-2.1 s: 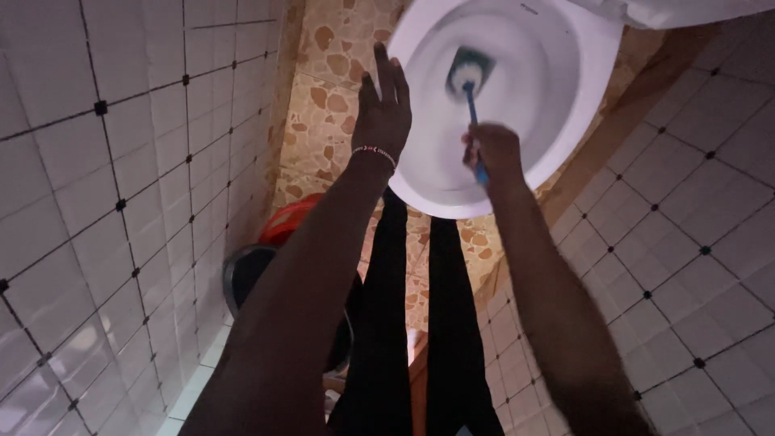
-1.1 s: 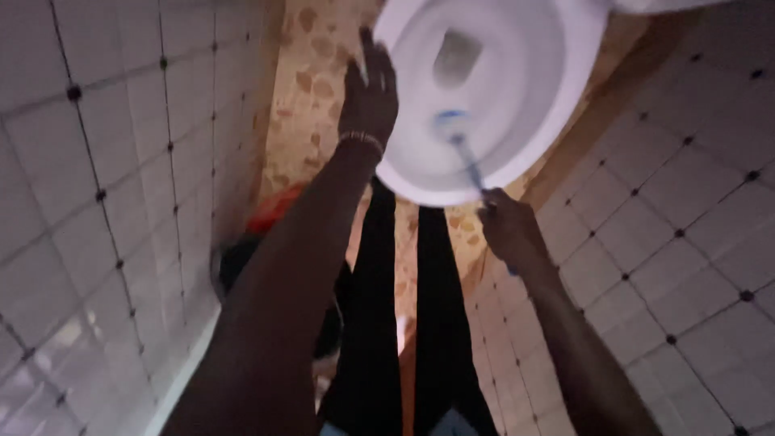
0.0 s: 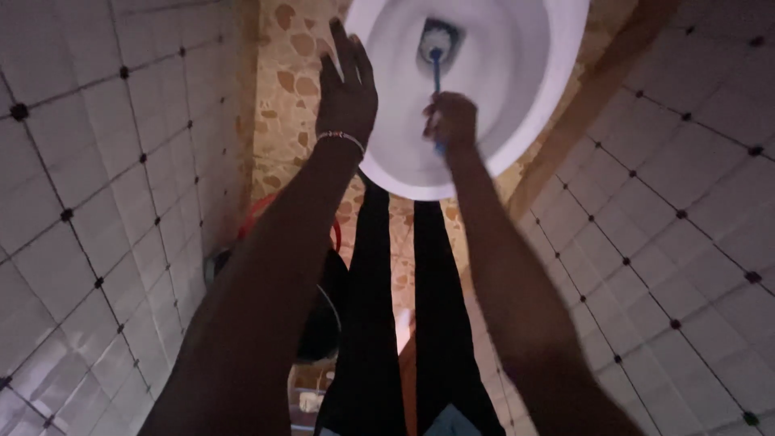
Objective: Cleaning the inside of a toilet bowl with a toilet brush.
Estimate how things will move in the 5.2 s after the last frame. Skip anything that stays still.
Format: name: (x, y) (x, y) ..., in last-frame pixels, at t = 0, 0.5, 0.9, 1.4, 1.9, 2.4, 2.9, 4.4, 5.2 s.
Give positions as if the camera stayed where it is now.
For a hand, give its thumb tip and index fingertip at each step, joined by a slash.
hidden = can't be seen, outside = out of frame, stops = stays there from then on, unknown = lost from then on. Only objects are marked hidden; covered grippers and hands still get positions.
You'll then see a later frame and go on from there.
blue toilet brush: (437, 91) (417, 103) (410, 98) (436, 59) (432, 104) (451, 82) (446, 73) (442, 95) (437, 115)
left hand: (342, 80)/(349, 38) (340, 80)/(341, 40) (344, 64)/(342, 31) (343, 60)/(344, 16) (332, 66)/(338, 24) (339, 60)/(336, 20) (340, 66)/(343, 24) (337, 59)/(343, 16) (344, 59)/(347, 16)
right hand: (428, 125)/(429, 123) (423, 140)/(422, 129) (412, 141)/(417, 128) (431, 72)/(437, 75) (448, 111)/(450, 98) (440, 121)/(444, 98) (450, 80)/(449, 82) (449, 131)/(441, 121) (432, 130)/(442, 124)

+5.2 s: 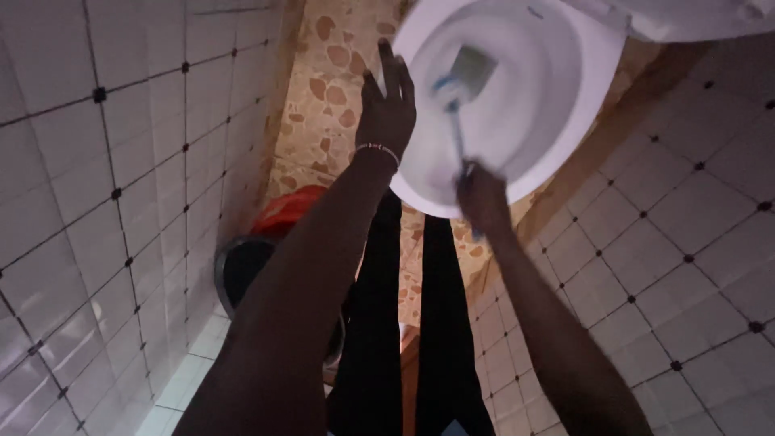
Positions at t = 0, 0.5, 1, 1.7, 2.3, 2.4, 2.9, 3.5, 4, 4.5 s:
blue toilet brush: (461, 153) (440, 152) (458, 158) (493, 189) (499, 142) (501, 112) (491, 200) (475, 175) (492, 161) (483, 163)
right hand: (455, 167)/(465, 162) (450, 187)/(450, 169) (466, 201)/(461, 177) (490, 244)/(495, 230) (501, 167)/(502, 155) (501, 138)/(504, 131) (514, 216)/(501, 197) (487, 212)/(492, 210) (503, 188)/(501, 170) (496, 172)/(487, 177)

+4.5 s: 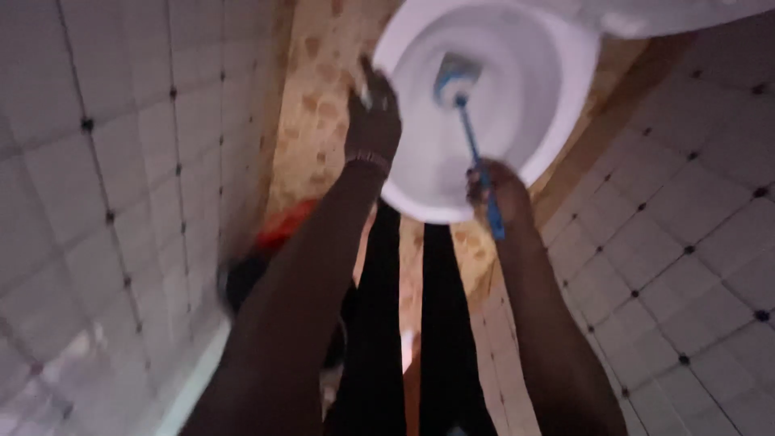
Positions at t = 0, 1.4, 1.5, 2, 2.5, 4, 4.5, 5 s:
blue toilet brush: (473, 150) (439, 172) (445, 165) (447, 169) (461, 141) (463, 113) (463, 108) (442, 216)
right hand: (487, 158)/(478, 164) (452, 193)/(453, 183) (445, 192)/(444, 180) (447, 193)/(447, 183) (459, 153)/(461, 148) (464, 144)/(465, 131) (449, 151)/(452, 131) (465, 262)/(456, 232)

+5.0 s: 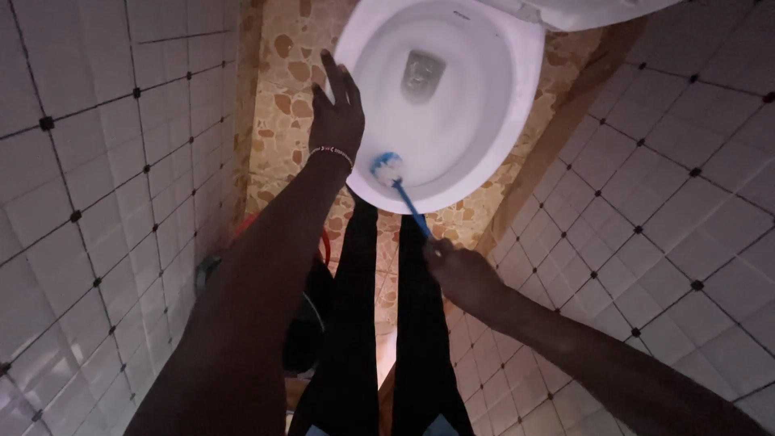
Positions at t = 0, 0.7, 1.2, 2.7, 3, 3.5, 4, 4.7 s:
blue toilet brush: (420, 222) (400, 178) (435, 119) (464, 180) (448, 115) (411, 169) (432, 140) (463, 189)
right hand: (444, 267)/(434, 237) (409, 203)/(405, 192) (434, 133)/(434, 129) (462, 212)/(486, 188) (458, 132)/(462, 109) (426, 188)/(417, 188) (432, 158)/(434, 147) (477, 226)/(465, 209)

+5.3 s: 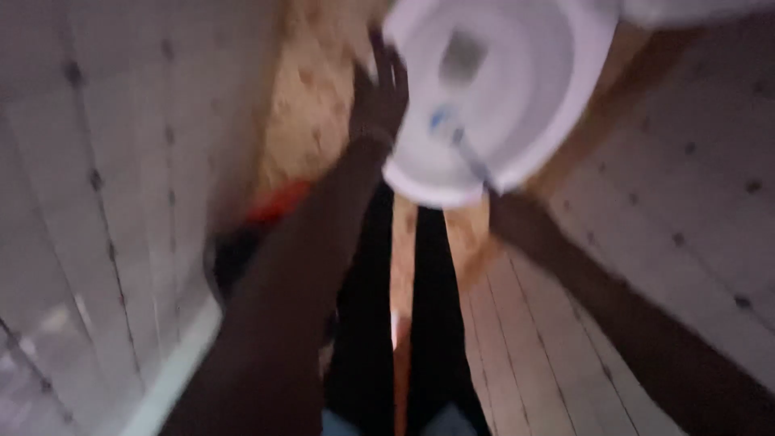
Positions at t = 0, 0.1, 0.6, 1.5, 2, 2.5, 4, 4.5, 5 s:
blue toilet brush: (483, 176) (478, 183) (445, 174) (465, 110) (475, 137) (489, 122) (433, 169) (443, 146) (459, 122)
left hand: (376, 80)/(384, 50) (376, 80)/(384, 46) (376, 86)/(386, 55) (377, 87)/(391, 50) (377, 80)/(390, 44) (366, 80)/(384, 42) (390, 76)/(409, 40) (384, 81)/(409, 41) (395, 73)/(410, 35)
right hand: (504, 200)/(501, 179) (485, 218)/(481, 190) (442, 200)/(444, 180) (473, 122)/(468, 126) (472, 152)/(470, 145) (501, 137)/(491, 130) (427, 198)/(435, 174) (441, 184)/(444, 158) (435, 158)/(444, 140)

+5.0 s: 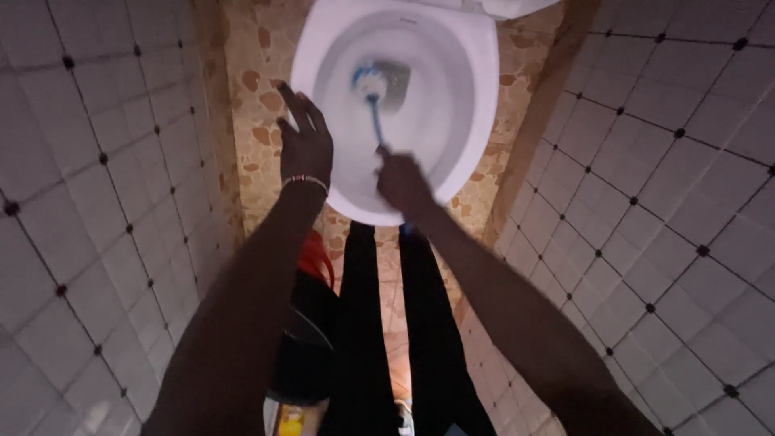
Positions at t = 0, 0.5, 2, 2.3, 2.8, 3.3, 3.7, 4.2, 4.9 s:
blue toilet brush: (381, 144) (406, 122) (390, 193) (413, 183) (420, 194) (440, 199) (416, 215) (407, 218) (416, 223)
left hand: (298, 129)/(295, 94) (297, 132)/(294, 92) (293, 127)/(294, 90) (291, 125)/(287, 98) (295, 121)/(298, 89) (295, 121)/(296, 88) (288, 128)/(290, 92) (277, 127)/(276, 88) (296, 129)/(305, 92)
right hand: (372, 185)/(375, 165) (403, 141)/(405, 123) (406, 201)/(403, 193) (426, 213)/(426, 201) (427, 213)/(425, 196) (446, 214)/(442, 199) (431, 230)/(422, 225) (408, 238)/(406, 230) (420, 247)/(418, 226)

